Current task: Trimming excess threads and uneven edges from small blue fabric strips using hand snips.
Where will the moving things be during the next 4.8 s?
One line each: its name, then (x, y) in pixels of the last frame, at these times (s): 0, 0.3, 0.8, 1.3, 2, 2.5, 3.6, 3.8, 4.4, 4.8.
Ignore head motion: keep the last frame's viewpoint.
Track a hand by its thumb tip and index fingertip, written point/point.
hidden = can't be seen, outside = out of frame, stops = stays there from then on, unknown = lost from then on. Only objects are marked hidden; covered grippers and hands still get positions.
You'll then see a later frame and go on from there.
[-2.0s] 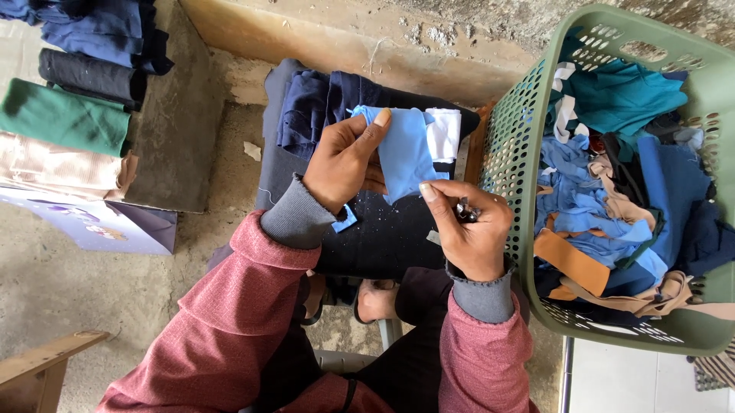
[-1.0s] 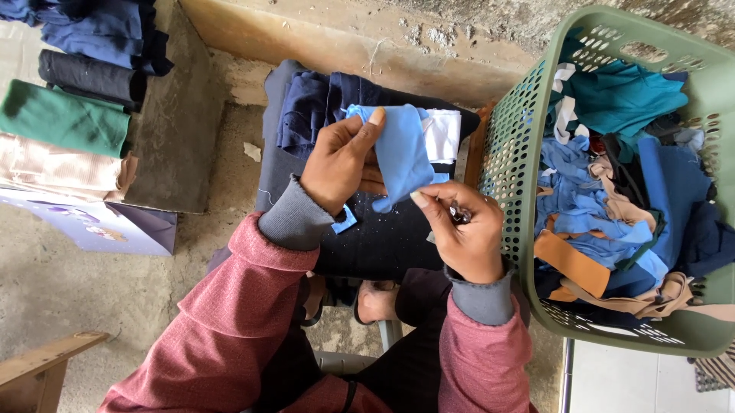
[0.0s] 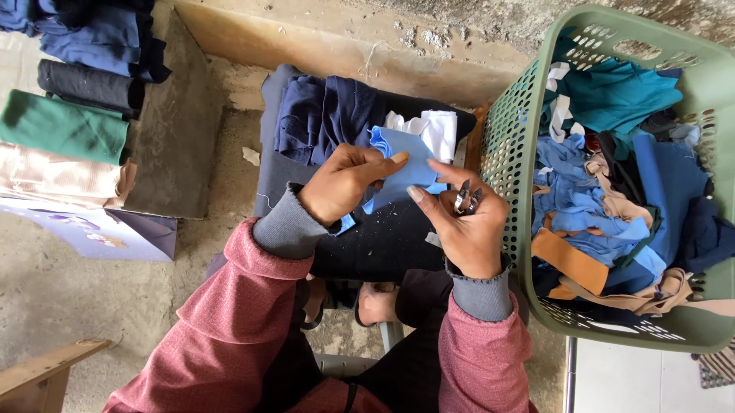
metal thread snips: (466, 198) (475, 203) (498, 188) (498, 183) (452, 192) (467, 190) (485, 179) (504, 182) (576, 179) (588, 180)
small light blue fabric piece: (402, 166) (404, 173) (427, 196) (435, 191) (421, 166) (443, 180) (457, 191) (536, 189) (462, 183) (460, 188)
left hand: (401, 158)/(384, 194) (400, 146)/(377, 193) (390, 202)/(439, 165) (409, 172)/(425, 159) (392, 147)/(403, 148) (418, 166)/(429, 161) (430, 216)/(436, 168) (433, 186)/(432, 175) (429, 170)/(422, 173) (426, 176)/(419, 167)
right hand: (412, 192)/(431, 163) (417, 197)/(431, 174) (439, 189)/(446, 172) (445, 180)/(454, 158) (406, 185)/(421, 208) (418, 185)/(417, 184) (442, 182)/(437, 172) (477, 164)/(465, 163) (547, 157)/(532, 157) (563, 154)/(546, 158)

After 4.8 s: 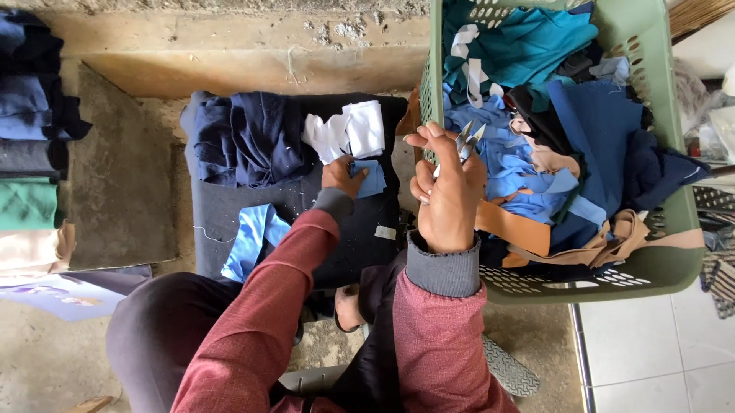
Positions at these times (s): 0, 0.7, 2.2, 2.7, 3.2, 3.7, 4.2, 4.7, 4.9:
metal thread snips: (464, 146) (456, 147) (379, 165) (318, 193) (281, 216) (315, 195) (330, 179) (335, 179) (331, 186)
long light blue fabric strip: (252, 237) (252, 237) (252, 237) (237, 246) (233, 236) (261, 191) (286, 201) (281, 186) (269, 192)
left hand: (364, 170)/(357, 162) (376, 187)/(380, 170) (239, 271)/(233, 260) (232, 235)/(225, 240) (196, 205)/(202, 210) (208, 137)/(228, 145) (234, 149)/(291, 170) (257, 177)/(256, 169) (256, 188)/(252, 175)
right hand: (429, 124)/(421, 132) (417, 132)/(410, 135) (341, 158)/(344, 168) (279, 198)/(291, 194) (238, 240)/(236, 212) (276, 193)/(277, 203) (292, 183)/(289, 185) (294, 186)/(296, 186) (286, 191)/(291, 188)

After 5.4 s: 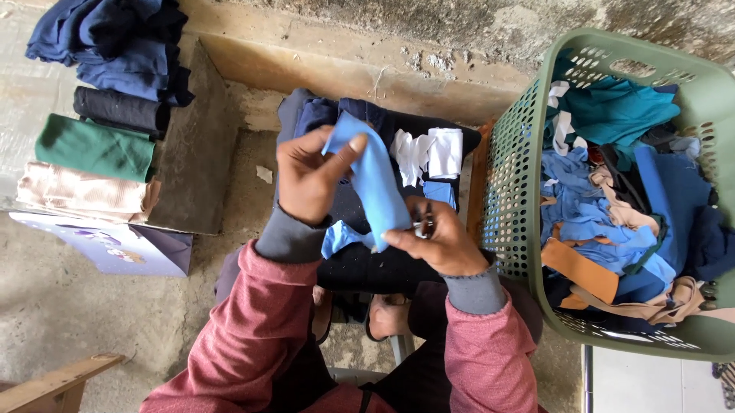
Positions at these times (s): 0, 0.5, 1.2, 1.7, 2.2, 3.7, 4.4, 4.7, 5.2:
metal thread snips: (424, 224) (431, 225) (481, 234) (467, 209) (466, 204) (476, 206) (460, 210) (443, 212) (439, 228)
long light blue fabric strip: (374, 181) (313, 160) (283, 182) (364, 196) (407, 228) (395, 211) (375, 195) (377, 199) (375, 207)
left hand: (365, 144)/(361, 140) (216, 77)/(203, 62) (100, 92)/(92, 89) (314, 162)/(320, 158) (414, 216)/(385, 210) (395, 209)/(392, 203) (392, 206)/(368, 196) (401, 209)/(371, 203) (402, 214)/(372, 214)
right hand: (386, 235)/(393, 235) (395, 249)/(420, 251) (446, 269)/(449, 257) (429, 227)/(432, 224) (424, 222)/(425, 224) (435, 218)/(430, 209) (410, 212)/(414, 207) (454, 203)/(420, 193) (415, 216)/(411, 206)

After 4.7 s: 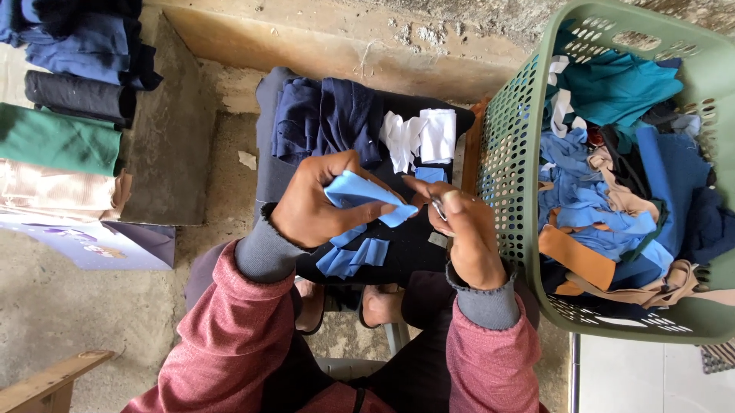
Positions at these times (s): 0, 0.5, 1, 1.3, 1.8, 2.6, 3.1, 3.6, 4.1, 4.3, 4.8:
metal thread snips: (439, 209) (434, 227) (436, 223) (431, 219) (432, 218) (454, 209) (454, 210) (449, 214) (418, 189) stops
long light blue fabric strip: (365, 195) (363, 203) (359, 202) (360, 208) (382, 227) (398, 209) (392, 194) (376, 174) (377, 179) stops
left hand: (392, 209)/(358, 203) (394, 216)/(359, 217) (383, 209)/(359, 212) (384, 214)/(365, 216) (380, 218)/(397, 179) (401, 181)/(426, 198) (404, 185)/(409, 175) (399, 198)/(391, 164) (398, 200)/(392, 179) stops
right hand: (450, 200)/(413, 187) (408, 215)/(403, 204) (391, 223)/(396, 210) (382, 227)/(384, 215) (386, 215)/(386, 211) (409, 203)/(415, 182) (406, 203)/(417, 188) (402, 208)/(413, 194) (437, 201)/(414, 180) (430, 198)/(417, 182) (426, 199)/(416, 183)

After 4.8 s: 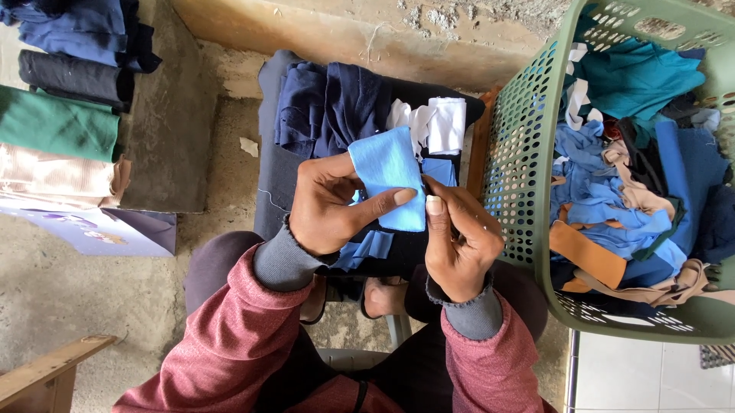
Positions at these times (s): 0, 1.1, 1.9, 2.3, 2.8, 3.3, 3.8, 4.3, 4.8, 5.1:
metal thread snips: (428, 190) (435, 186) (448, 206) (466, 213) (449, 205) (433, 192) (433, 192) (447, 190) (464, 212) (469, 208)
long light blue fabric strip: (388, 176) (387, 178) (404, 197) (406, 191) (397, 197) (398, 199) (399, 200) (399, 199) (408, 195) (410, 193)
left hand: (409, 197)/(404, 173) (405, 180)/(405, 159) (420, 202)/(424, 178) (422, 203)/(427, 182) (415, 190)/(415, 177) (415, 192)/(415, 179) (418, 194)/(419, 179) (417, 192)/(417, 176) (418, 202)/(422, 178) (417, 202)/(421, 180)
right hand: (438, 195)/(429, 178) (445, 191)/(435, 174) (456, 206)/(439, 180) (439, 193)/(444, 188) (470, 203)/(443, 172) (441, 195)/(428, 176) (440, 194)/(430, 177) (460, 198)/(445, 178) (422, 195)/(430, 190) (433, 192)/(438, 188)

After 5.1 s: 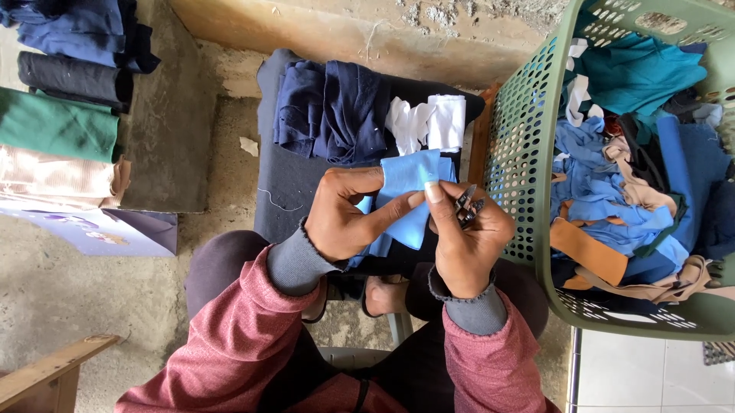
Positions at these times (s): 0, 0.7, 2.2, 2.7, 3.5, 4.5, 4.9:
metal thread snips: (467, 205) (463, 202) (479, 195) (501, 184) (481, 192) (445, 200) (463, 191)
long light blue fabric strip: (408, 190) (398, 188) (404, 178) (436, 178) (421, 179) (413, 176) (403, 178)
left hand: (415, 199)/(418, 177) (415, 186)/(413, 173) (378, 182)/(378, 150) (418, 210)/(424, 186) (407, 187)/(403, 148) (399, 175)/(388, 157) (394, 151)/(376, 128)
right hand: (431, 189)/(436, 185) (437, 188)/(431, 185) (442, 208)/(435, 187) (482, 190)/(472, 153) (434, 189)/(434, 181) (399, 189)/(404, 197) (428, 181)/(423, 180)

